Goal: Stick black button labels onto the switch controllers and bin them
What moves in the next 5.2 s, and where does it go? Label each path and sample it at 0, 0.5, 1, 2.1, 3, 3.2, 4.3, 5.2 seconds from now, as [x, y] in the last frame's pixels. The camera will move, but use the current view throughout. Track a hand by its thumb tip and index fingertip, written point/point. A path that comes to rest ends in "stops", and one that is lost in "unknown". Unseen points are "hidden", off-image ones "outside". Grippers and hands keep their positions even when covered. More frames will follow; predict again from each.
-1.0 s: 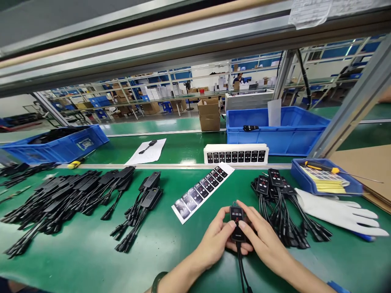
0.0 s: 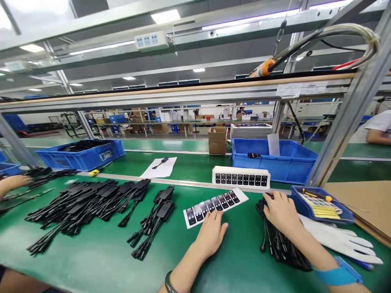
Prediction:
black switch controller with cables: [165, 210] [165, 210] [163, 212] [244, 237] [247, 240] [247, 240] [246, 244] [238, 230]
black button label: [234, 196] [239, 203] [254, 210] [250, 227] [248, 229] [248, 230] [247, 234] [240, 224]
left hand: [226, 224]/[225, 212] [221, 225]/[223, 215] [166, 209]/[167, 204] [253, 248]/[243, 230] [254, 252]/[247, 233] [255, 248]/[247, 233] [245, 238]/[244, 236] [236, 221]/[238, 217]
right hand: [267, 203]/[263, 196] [238, 192]/[240, 196] [261, 205]/[263, 204] [250, 220]/[249, 224] [248, 225]/[247, 227] [248, 226]/[247, 228] [244, 230]/[244, 219] [239, 238]/[235, 211]

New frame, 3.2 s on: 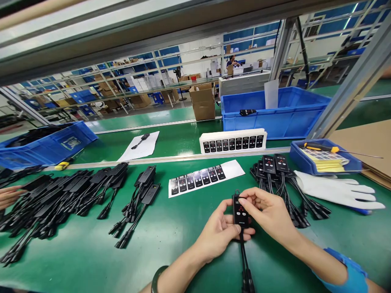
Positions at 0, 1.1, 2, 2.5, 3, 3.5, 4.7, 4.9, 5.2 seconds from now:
black switch controller with cables: [240, 211] [239, 213] [230, 202] [275, 160] hidden hidden hidden hidden hidden
black switch controller with cables: [150, 194] [150, 194] [150, 194] [150, 194] [150, 194] [150, 194] [215, 197] [225, 201] [234, 207]
black button label: [241, 211] [239, 215] [231, 206] hidden hidden hidden hidden hidden hidden
black button label: [220, 172] [220, 172] [220, 172] [220, 172] [218, 175] [229, 193] [239, 207] [239, 208] [236, 209]
left hand: [249, 226]/[240, 205] [237, 215]/[237, 210] [226, 198]/[229, 190] [216, 194]/[218, 190] [203, 197]/[206, 188] [204, 192]/[209, 187] [224, 198]/[221, 197] [233, 213]/[231, 201] [242, 226]/[235, 204]
right hand: [240, 200]/[240, 201] [236, 204]/[236, 191] [231, 212]/[225, 185] [277, 159]/[273, 149] [215, 163]/[218, 164] [239, 176]/[242, 184] [244, 189]/[247, 195] [242, 192]/[247, 196] [238, 194]/[242, 197]

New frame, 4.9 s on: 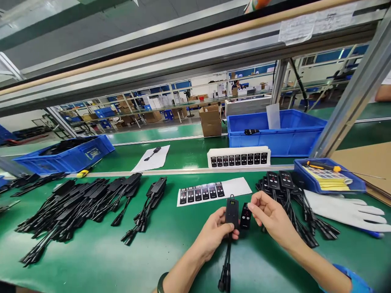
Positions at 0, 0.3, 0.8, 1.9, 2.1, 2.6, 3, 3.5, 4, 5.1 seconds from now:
black switch controller with cables: [232, 213] [241, 220] [243, 222] [243, 223] [243, 222] [244, 223] [245, 222] [239, 221] [238, 220] hidden
black button label: [246, 216] [243, 218] [244, 221] [244, 221] [244, 221] [244, 221] [245, 221] [239, 219] [237, 219] hidden
left hand: [240, 225]/[238, 213] [249, 238]/[242, 217] [250, 240]/[245, 220] [249, 243]/[244, 221] [249, 237]/[245, 221] [251, 238]/[245, 220] [250, 239]/[245, 222] [235, 217]/[238, 219] [240, 217]/[238, 214] [214, 211]/[208, 198]
right hand: [249, 204]/[253, 209] [244, 206]/[249, 209] [243, 209]/[248, 212] [244, 211]/[248, 213] [245, 210]/[249, 213] [244, 210]/[248, 213] [244, 210]/[249, 213] [238, 219]/[238, 205] [239, 216]/[230, 203] [230, 180]/[228, 178]

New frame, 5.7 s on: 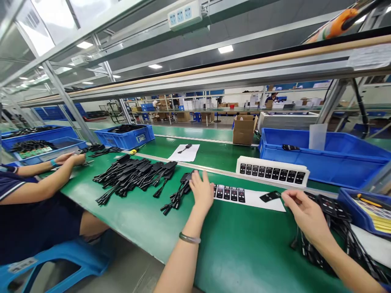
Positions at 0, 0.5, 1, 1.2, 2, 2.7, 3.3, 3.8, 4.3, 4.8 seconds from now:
black switch controller with cables: hidden [213, 179] [266, 220] [271, 224] [277, 227] [278, 229] [277, 230] [268, 225] [265, 217] [342, 202]
black button label: [270, 196] [281, 215] [282, 224] [275, 222] [278, 227] [279, 229] [278, 230] [268, 225] [265, 216] hidden
left hand: [210, 185]/[205, 173] [219, 182]/[214, 177] [277, 235]/[270, 219] [282, 240]/[275, 222] [284, 245]/[278, 226] [286, 243]/[281, 227] [286, 243]/[279, 228] [265, 217]/[270, 219] [269, 218]/[268, 214] [242, 210]/[242, 198]
right hand: [282, 194]/[282, 196] [292, 208]/[291, 214] [286, 212]/[290, 219] [283, 213]/[285, 218] [282, 217]/[284, 224] [280, 218]/[284, 224] [278, 219]/[285, 210] [263, 243]/[267, 206] [267, 227]/[266, 204] [334, 203]/[335, 196]

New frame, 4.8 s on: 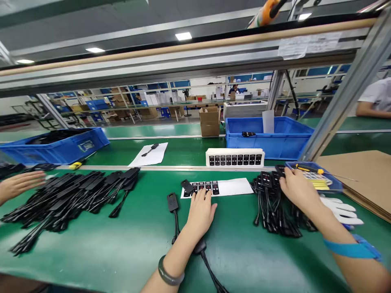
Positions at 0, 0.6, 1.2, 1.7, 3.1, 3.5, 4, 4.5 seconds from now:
black switch controller with cables: [187, 186] [187, 186] [188, 184] [230, 208] [243, 218] stops
black button label: [215, 188] [216, 188] [237, 203] [247, 204] [244, 216] stops
left hand: [213, 204]/[212, 192] [213, 204]/[210, 198] [194, 187]/[183, 173] [244, 219]/[230, 205] [251, 233]/[242, 215] [251, 229]/[241, 216] stops
right hand: [282, 177]/[283, 171] [219, 179]/[219, 182] [246, 200]/[247, 201] [255, 195]/[254, 200] [245, 204]/[247, 209] stops

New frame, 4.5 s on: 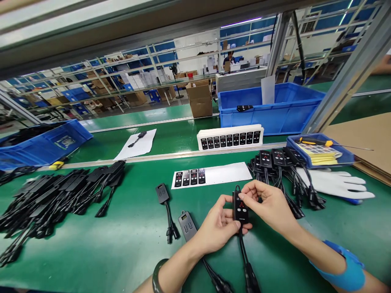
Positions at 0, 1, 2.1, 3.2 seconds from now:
black switch controller with cables: [240, 207] [230, 203] hidden hidden
black switch controller with cables: [188, 225] [188, 225] [188, 225] [226, 194]
black button label: [241, 207] [230, 203] hidden hidden
black button label: [202, 176] [202, 176] [201, 178] [250, 192]
left hand: [249, 222]/[238, 206] [235, 202]/[230, 199] [184, 198]/[191, 184] [238, 200]/[230, 194]
right hand: [241, 194]/[243, 195] [233, 202]/[225, 185] [203, 171]/[202, 170] [258, 181]/[257, 182]

